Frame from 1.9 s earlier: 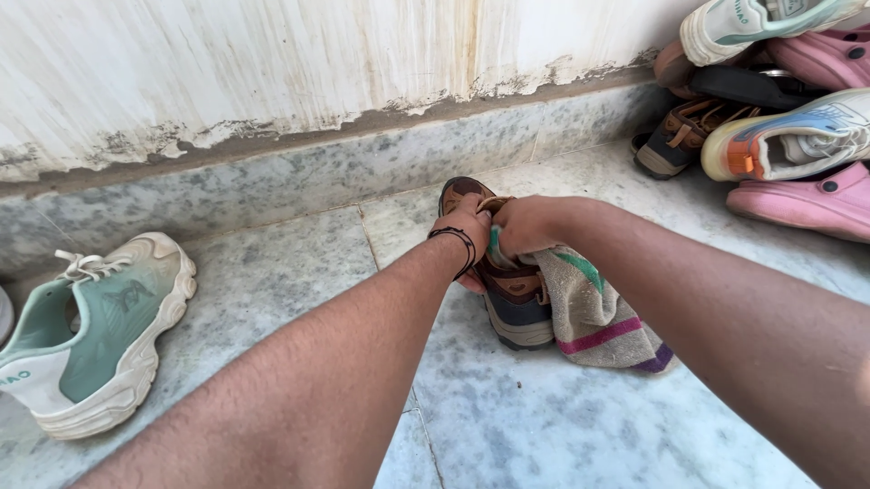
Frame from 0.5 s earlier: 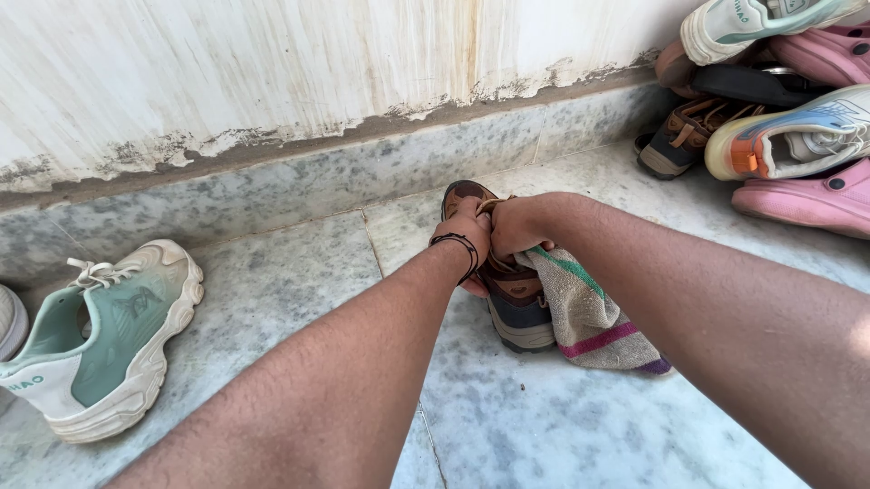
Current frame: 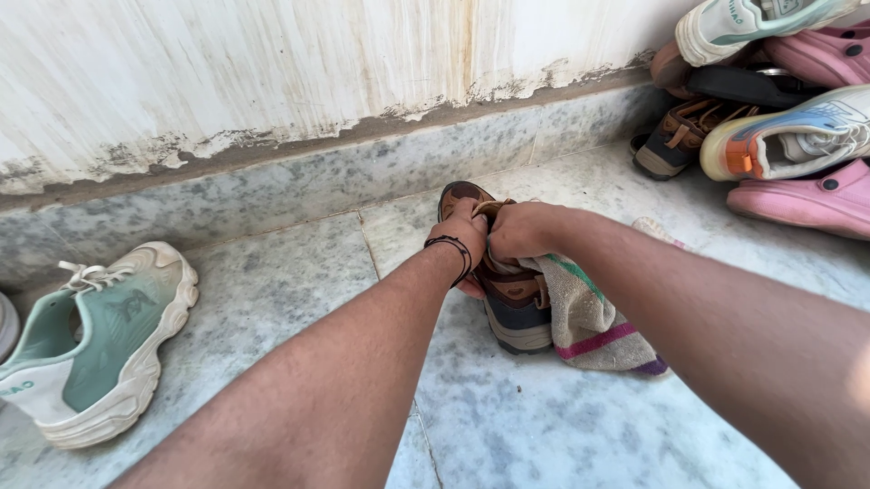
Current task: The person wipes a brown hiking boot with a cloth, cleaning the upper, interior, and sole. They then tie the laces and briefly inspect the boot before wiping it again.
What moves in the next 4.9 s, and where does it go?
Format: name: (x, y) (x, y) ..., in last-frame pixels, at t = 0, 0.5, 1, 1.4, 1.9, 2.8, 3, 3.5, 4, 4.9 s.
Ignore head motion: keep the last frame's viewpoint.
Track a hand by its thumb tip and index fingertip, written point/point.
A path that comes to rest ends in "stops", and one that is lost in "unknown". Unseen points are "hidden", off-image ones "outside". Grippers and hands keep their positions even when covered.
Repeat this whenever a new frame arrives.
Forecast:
beige cloth with colored stripes: (593, 315) (584, 318) (604, 320) (637, 295) (604, 300) (599, 311) (586, 316) (594, 318) (624, 298) (620, 296)
left hand: (479, 215)/(477, 206) (477, 222)/(478, 210) (477, 218)/(477, 211) (481, 216)/(479, 207) (479, 214)/(487, 208) (483, 219)/(478, 221) (478, 218)/(482, 219) (488, 223)/(480, 211) (493, 221)/(490, 214) (505, 215)/(504, 220)
right hand: (501, 253)/(505, 255) (502, 259)/(507, 258) (514, 262)/(512, 264) (574, 223)/(568, 229) (508, 236)/(514, 236) (501, 255)/(545, 195) (509, 263)/(536, 231) (511, 256)/(535, 242) (554, 233)/(558, 229) (529, 232)/(548, 233)

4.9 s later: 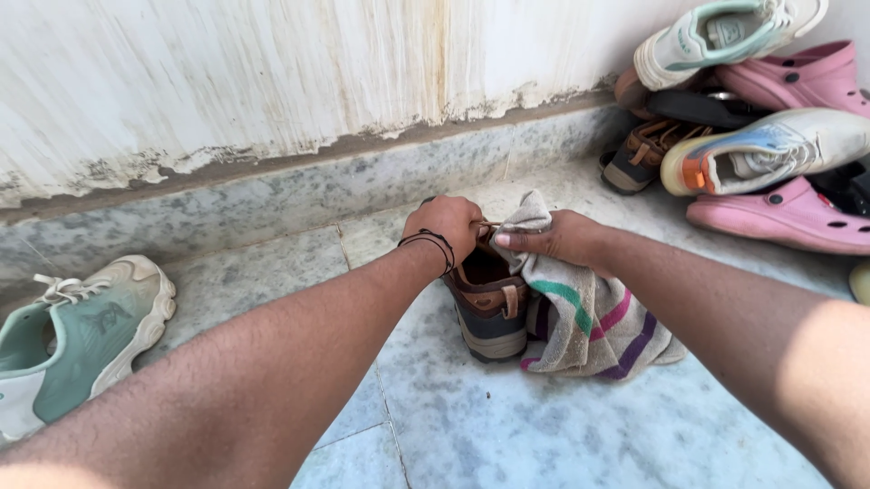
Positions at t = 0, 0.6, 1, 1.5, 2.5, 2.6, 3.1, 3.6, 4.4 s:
brown and navy hiking boot: (483, 283) (472, 268) (475, 280) (474, 278) (481, 295) (478, 297) (483, 294) stops
beige cloth with colored stripes: (585, 306) (590, 292) (569, 302) (581, 297) (575, 317) (570, 322) (576, 338) (574, 322) (577, 320)
left hand: (476, 229)/(476, 233) (397, 179)/(408, 204) (440, 227)/(424, 201) (460, 261)/(467, 237) (464, 249)/(461, 241) (463, 253)/(456, 249) (464, 248)/(464, 240) stops
right hand: (498, 244)/(519, 245) (538, 222)/(559, 219) (495, 231)/(521, 214) (517, 245)/(520, 212) (493, 274)/(507, 265) (489, 278)/(496, 272) (497, 267)/(506, 255) (489, 279)/(507, 274) (494, 274)/(505, 253)

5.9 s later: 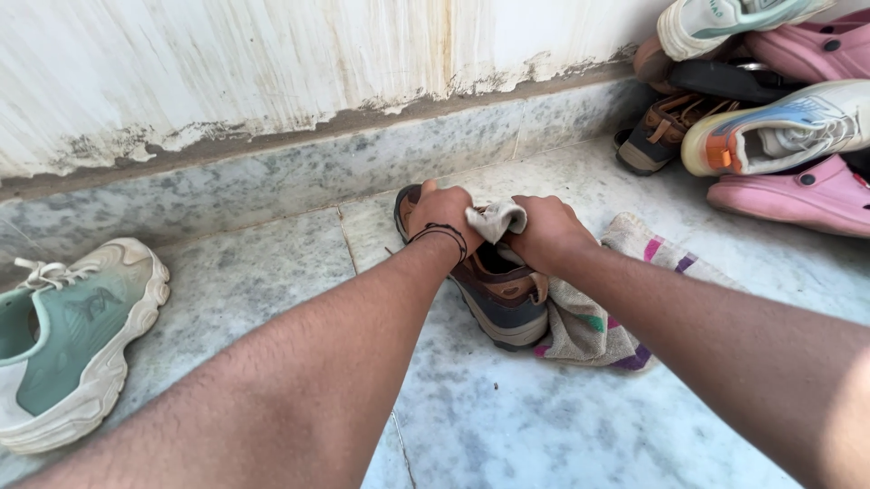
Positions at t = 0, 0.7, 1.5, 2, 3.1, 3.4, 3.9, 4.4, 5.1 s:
brown and navy hiking boot: (487, 276) (497, 273) (461, 283) (455, 285) (459, 283) (459, 281) (462, 282) (460, 280) (456, 277)
beige cloth with colored stripes: (587, 312) (608, 301) (573, 313) (555, 303) (552, 313) (555, 312) (556, 302) (557, 322) (556, 312)
left hand: (478, 202)/(457, 184) (481, 239)/(464, 231) (452, 241)/(451, 225) (452, 251)/(445, 230) (451, 242)/(444, 231) (453, 243)/(446, 232) (454, 251)/(446, 235) (458, 248)/(446, 235) (464, 244)/(441, 235)
right hand: (505, 238)/(509, 224) (535, 234)/(538, 214) (490, 236)/(470, 220) (491, 188)/(484, 170) (455, 216)/(438, 207) (472, 219)/(456, 216) (488, 178)/(483, 181) (448, 208)/(439, 190) (484, 210)/(488, 209)

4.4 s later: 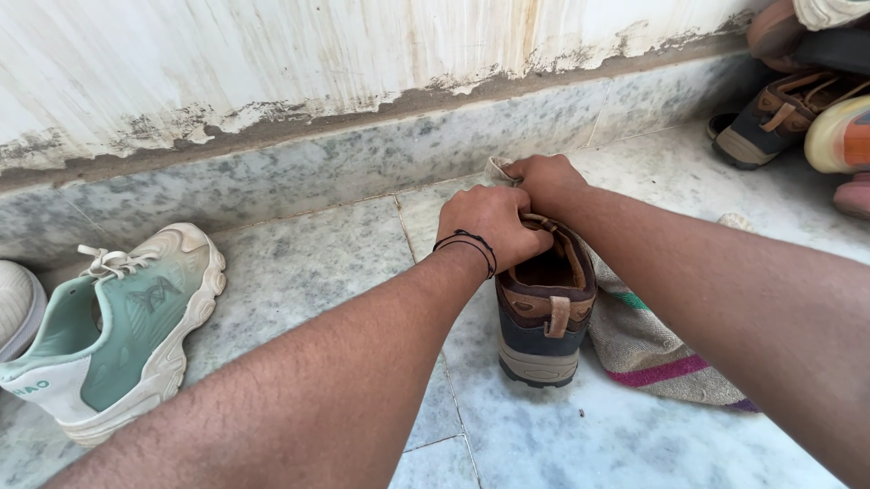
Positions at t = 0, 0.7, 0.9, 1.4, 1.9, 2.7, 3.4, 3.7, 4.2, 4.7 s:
brown and navy hiking boot: (542, 283) (537, 278) (537, 279) (540, 276) (540, 274) (535, 274) (518, 273) (507, 254) (490, 282) (494, 277)
beige cloth with colored stripes: (644, 333) (640, 319) (655, 329) (698, 347) (718, 328) (721, 360) (704, 341) (705, 325) (718, 319) (674, 345)
left hand: (543, 245)/(525, 228) (550, 241)/(519, 228) (552, 237)/(520, 226) (550, 232)/(518, 228) (547, 231)/(519, 228) (544, 243)/(513, 229) (559, 275)/(521, 233) (521, 188)/(485, 213) (520, 198)/(465, 201) (511, 209)/(459, 215)
right hand: (519, 195)/(508, 173) (559, 198)/(562, 196) (569, 226)/(567, 226) (573, 259)/(563, 252) (658, 189)/(643, 201) (591, 259)/(584, 231) (618, 201)/(608, 194) (655, 170)/(651, 148) (555, 217)/(533, 186) (559, 208)/(541, 185)

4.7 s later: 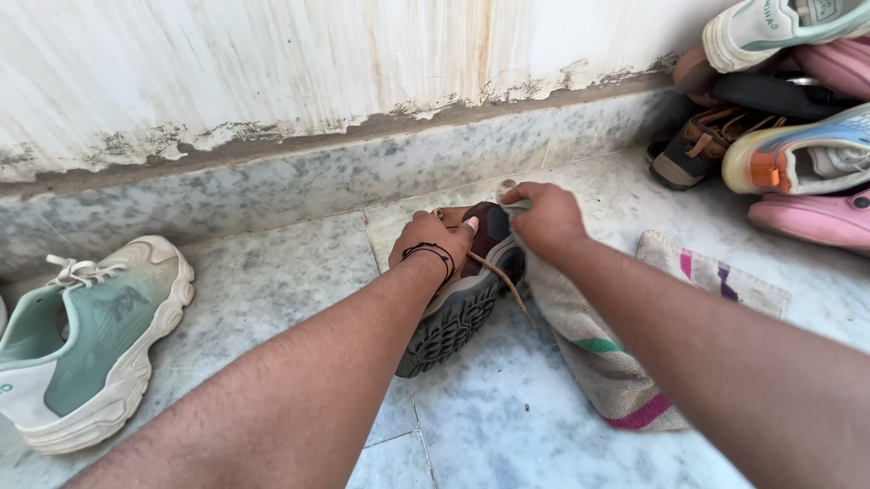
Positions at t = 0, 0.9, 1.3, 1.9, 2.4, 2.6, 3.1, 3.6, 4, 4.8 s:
beige cloth with colored stripes: (618, 346) (609, 345) (615, 338) (601, 340) (619, 349) (614, 339) (615, 347) (602, 334) (611, 344) (611, 345)
left hand: (475, 223)/(428, 228) (475, 239)/(445, 234) (492, 283)/(460, 234) (494, 286)/(459, 247) (504, 281)/(467, 247) (505, 281)/(468, 247) (504, 283)/(469, 251) (503, 282)/(468, 251) (501, 284)/(468, 252) (503, 289)/(475, 242)
right hand: (518, 222)/(502, 201) (530, 238)/(524, 228) (541, 227)/(539, 207) (517, 223)/(510, 207) (543, 244)/(536, 235) (550, 203)/(553, 187) (524, 250)/(519, 248) (513, 206)/(512, 197) (520, 244)/(516, 236) (516, 245)/(513, 243)

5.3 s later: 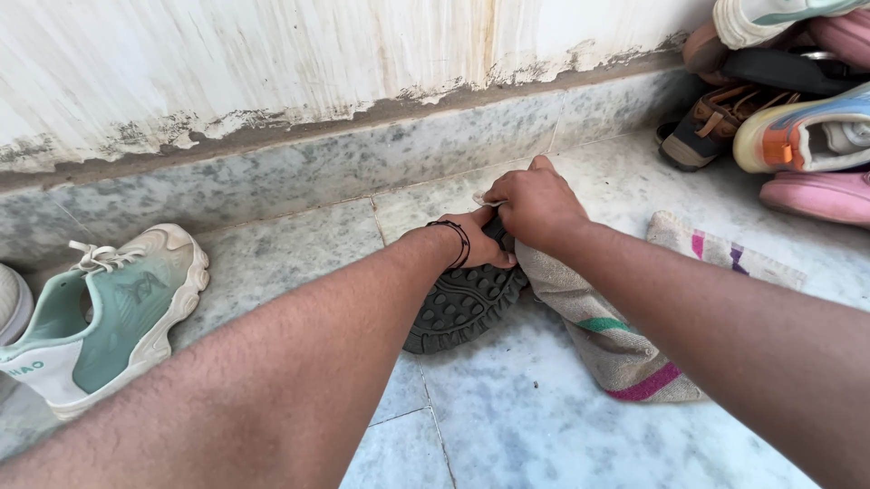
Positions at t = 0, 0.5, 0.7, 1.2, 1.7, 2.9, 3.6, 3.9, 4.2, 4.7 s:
brown and navy hiking boot: (478, 269) (481, 270) (479, 269) (488, 268) (482, 272) (488, 267) (484, 270) (480, 269) (488, 267) (495, 254)
beige cloth with colored stripes: (614, 321) (614, 315) (617, 318) (634, 322) (616, 318) (620, 321) (623, 317) (627, 327) (639, 331) (628, 315)
left hand: (513, 269)/(497, 211) (516, 267)/(500, 210) (516, 266)/(500, 209) (516, 266)/(501, 205) (515, 268)/(499, 203) (517, 261)/(499, 202) (517, 261)/(498, 202) (517, 263)/(498, 204) (507, 265)/(498, 201) (519, 222)/(466, 185)
right hand: (509, 206)/(490, 198) (523, 206)/(502, 199) (519, 210)/(495, 191) (560, 217)/(523, 191) (543, 203)/(518, 175) (562, 210)/(575, 216) (561, 187)/(564, 178) (536, 220)/(530, 212) (541, 273)/(537, 271) (554, 185)/(546, 175)

